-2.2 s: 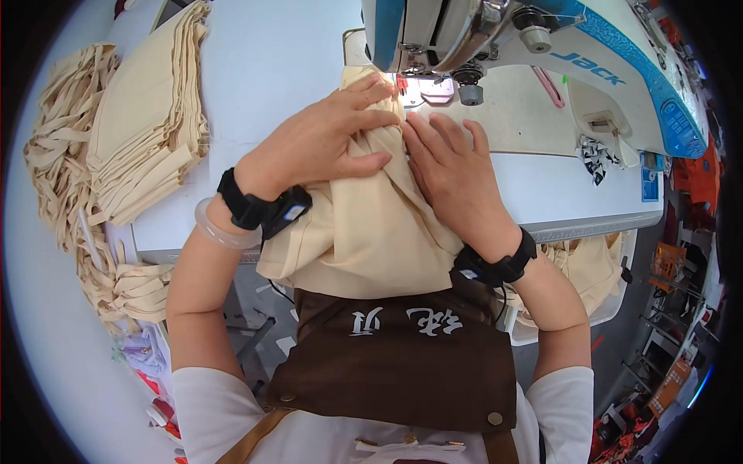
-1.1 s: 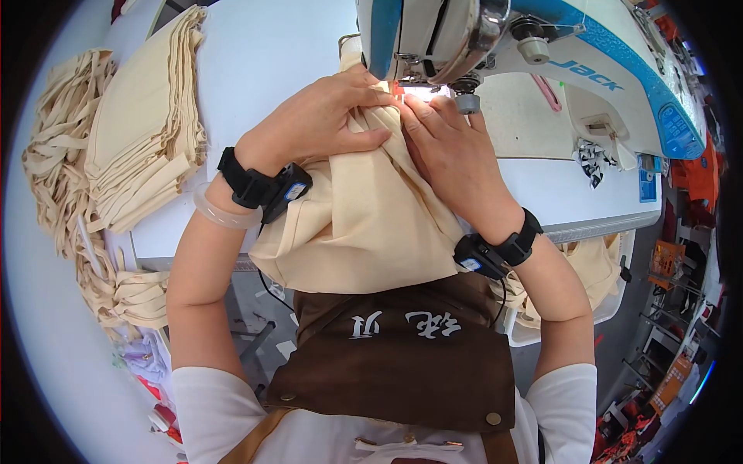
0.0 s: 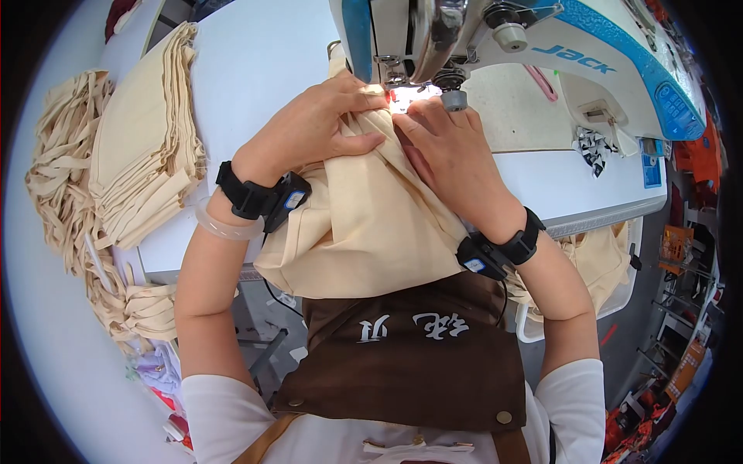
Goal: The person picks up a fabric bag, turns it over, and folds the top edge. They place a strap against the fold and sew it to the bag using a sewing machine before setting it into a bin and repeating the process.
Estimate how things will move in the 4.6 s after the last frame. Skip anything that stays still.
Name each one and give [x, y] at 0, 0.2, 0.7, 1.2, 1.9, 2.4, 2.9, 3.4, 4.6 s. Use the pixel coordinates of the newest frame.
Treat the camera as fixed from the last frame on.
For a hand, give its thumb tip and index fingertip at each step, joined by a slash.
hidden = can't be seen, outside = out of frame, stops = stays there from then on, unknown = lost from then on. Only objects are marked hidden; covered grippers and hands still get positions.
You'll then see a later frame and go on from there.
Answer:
cream fabric bag: [363, 215] [363, 215] [363, 214] [361, 212] [359, 210] [361, 209] [362, 208] [362, 207] [392, 221]
left hand: [374, 140]/[385, 99] [374, 139]/[385, 99] [374, 135]/[385, 93] [373, 134]/[382, 94] [372, 133]/[382, 93] [373, 129]/[380, 91] [373, 131]/[380, 93] [372, 131]/[379, 92] [419, 276]/[442, 206]
right hand: [408, 143]/[405, 122] [408, 143]/[405, 120] [409, 142]/[404, 120] [412, 144]/[406, 119] [411, 145]/[405, 116] [413, 143]/[404, 114] [412, 143]/[405, 116] [412, 147]/[406, 122] [454, 261]/[441, 240]

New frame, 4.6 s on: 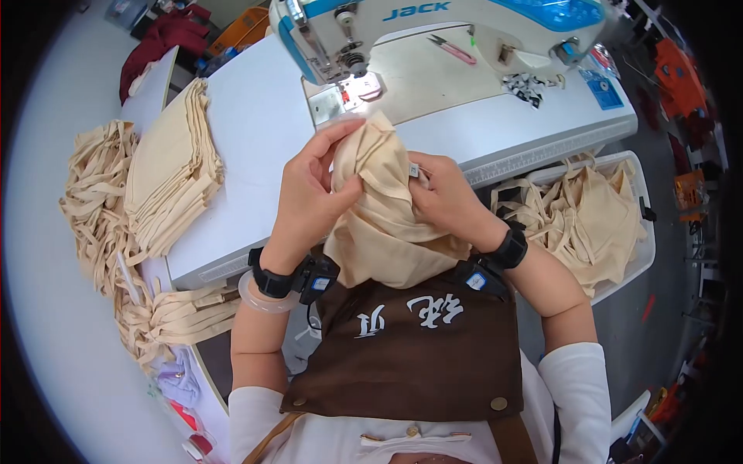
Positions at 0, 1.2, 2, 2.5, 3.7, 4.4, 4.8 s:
cream fabric bag: [381, 209] [685, 230] [569, 220] stops
cream fabric bag: [160, 157] [160, 157] [160, 157] [164, 149] [214, 143] [240, 147] [254, 140]
left hand: [359, 176]/[358, 122] [411, 225]/[432, 204] [177, 203]/[173, 195] [178, 164]/[176, 169] [190, 194]/[196, 195] [230, 187]/[236, 188] [183, 210]/[177, 219]
right hand: [400, 181]/[388, 170] [690, 258]/[698, 239] [621, 229]/[619, 229] [566, 151]/[557, 146] [213, 156]/[219, 153] [245, 189]/[244, 175] [275, 151]/[272, 144]

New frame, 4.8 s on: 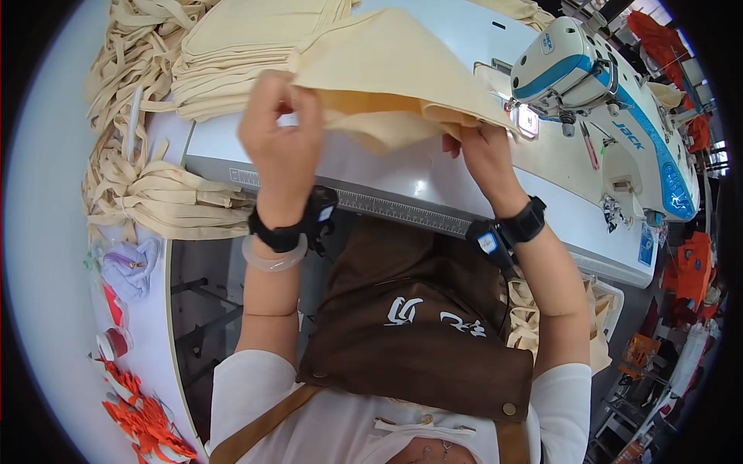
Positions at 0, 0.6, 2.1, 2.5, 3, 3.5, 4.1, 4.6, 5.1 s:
cream fabric bag: [389, 75] [444, 120] [416, 107] [425, 109] [428, 104] [421, 108] [419, 111] [418, 110] [407, 117]
left hand: [319, 96]/[308, 101] [367, 153]/[358, 147] [351, 130]/[378, 125] [391, 174]/[397, 146] [392, 172]/[401, 151] [387, 178]/[406, 143] [391, 193]/[412, 156] [380, 189]/[401, 172] [392, 168]/[384, 167]
right hand: [448, 119]/[442, 107] [481, 163]/[477, 144] [459, 190]/[464, 166] [435, 166]/[421, 145] [424, 188]/[406, 172] [436, 183]/[420, 158] [444, 182]/[426, 163] [445, 195]/[426, 175] [432, 165]/[431, 163]

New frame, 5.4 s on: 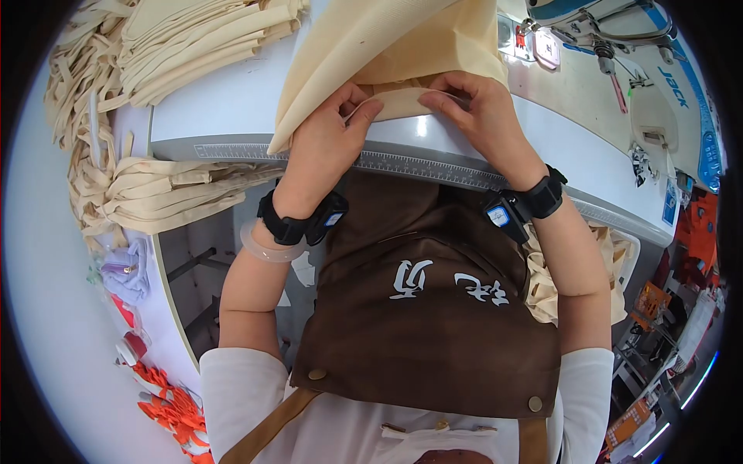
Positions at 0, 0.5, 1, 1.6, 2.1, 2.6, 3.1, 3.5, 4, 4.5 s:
cream fabric bag: [389, 46] [391, 43] [395, 32] [391, 25] [430, 38] [446, 50] [425, 61] [420, 67] [427, 62] [432, 58]
left hand: [379, 105]/[364, 112] [377, 100]/[367, 88] [383, 109]/[412, 101] [394, 101]/[426, 86] [465, 121]/[477, 104] [498, 136]/[507, 101] [464, 151]/[484, 113] [466, 136]/[492, 103] [490, 136]/[533, 103] [489, 134]/[519, 92]
right hand: [425, 98]/[432, 96] [423, 97]/[437, 94] [450, 82]/[439, 71] [406, 143]/[407, 130] [480, 179]/[479, 170] [513, 138]/[519, 112] [509, 138]/[513, 111] [510, 138]/[513, 111] [511, 136]/[512, 111] [506, 153]/[515, 119]

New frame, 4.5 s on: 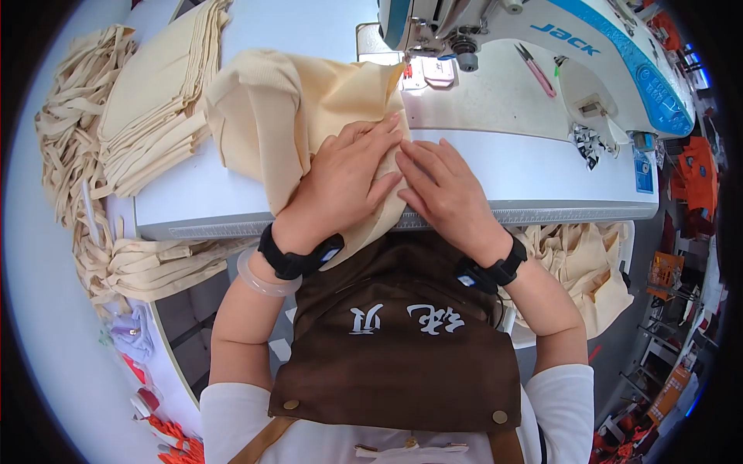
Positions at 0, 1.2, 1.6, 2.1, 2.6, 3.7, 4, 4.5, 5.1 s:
cream fabric bag: [311, 128] [328, 64] [329, 66] [324, 62] [325, 61] [325, 62] [324, 59] [315, 47] [324, 65]
left hand: [384, 177]/[400, 128] [413, 106]/[397, 53] [414, 103]/[394, 54] [389, 124]/[396, 85] [391, 119]/[398, 99] [395, 126]/[412, 95] [395, 126]/[412, 98] [400, 116]/[405, 103] [228, 251]/[233, 262]
right hand: [408, 190]/[404, 155] [428, 123]/[420, 92] [426, 122]/[419, 92] [430, 125]/[420, 95] [428, 128]/[420, 99] [433, 131]/[419, 102] [432, 132]/[420, 106] [432, 127]/[418, 103] [434, 123]/[413, 101]

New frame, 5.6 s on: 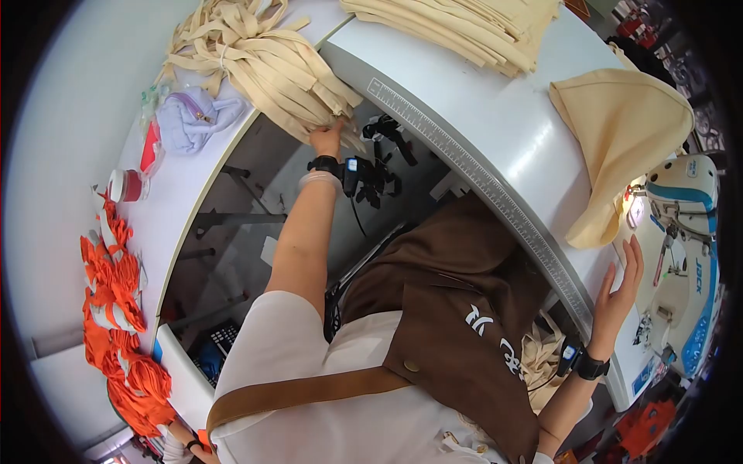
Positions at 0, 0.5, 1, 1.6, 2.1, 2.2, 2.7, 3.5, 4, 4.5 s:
cream fabric bag: [615, 137] [615, 137] [615, 137] [615, 137] [615, 137] [615, 137] [615, 137] [615, 137] [615, 137] [616, 152]
cream fabric strap: hidden [370, 155] [370, 177] [491, 229] [571, 340] [573, 332] [588, 324] [597, 307] [608, 298] [629, 273]
left hand: [339, 119]/[335, 124] [332, 148]/[350, 144] [341, 145]/[367, 138] [340, 127]/[356, 132] [526, 275]/[543, 252] [577, 277]/[595, 233] [583, 257]/[579, 252] [608, 294]/[606, 285] [595, 278]/[608, 276] [611, 243]/[633, 239]
right hand: [617, 264]/[627, 239] [578, 268]/[581, 245] [406, 216]/[402, 179] [622, 397]/[620, 400] [592, 329]/[571, 341] [582, 323]/[562, 340] [584, 347]/[579, 339] [592, 306]/[606, 305] [606, 292]/[616, 293] [635, 267]/[632, 269]

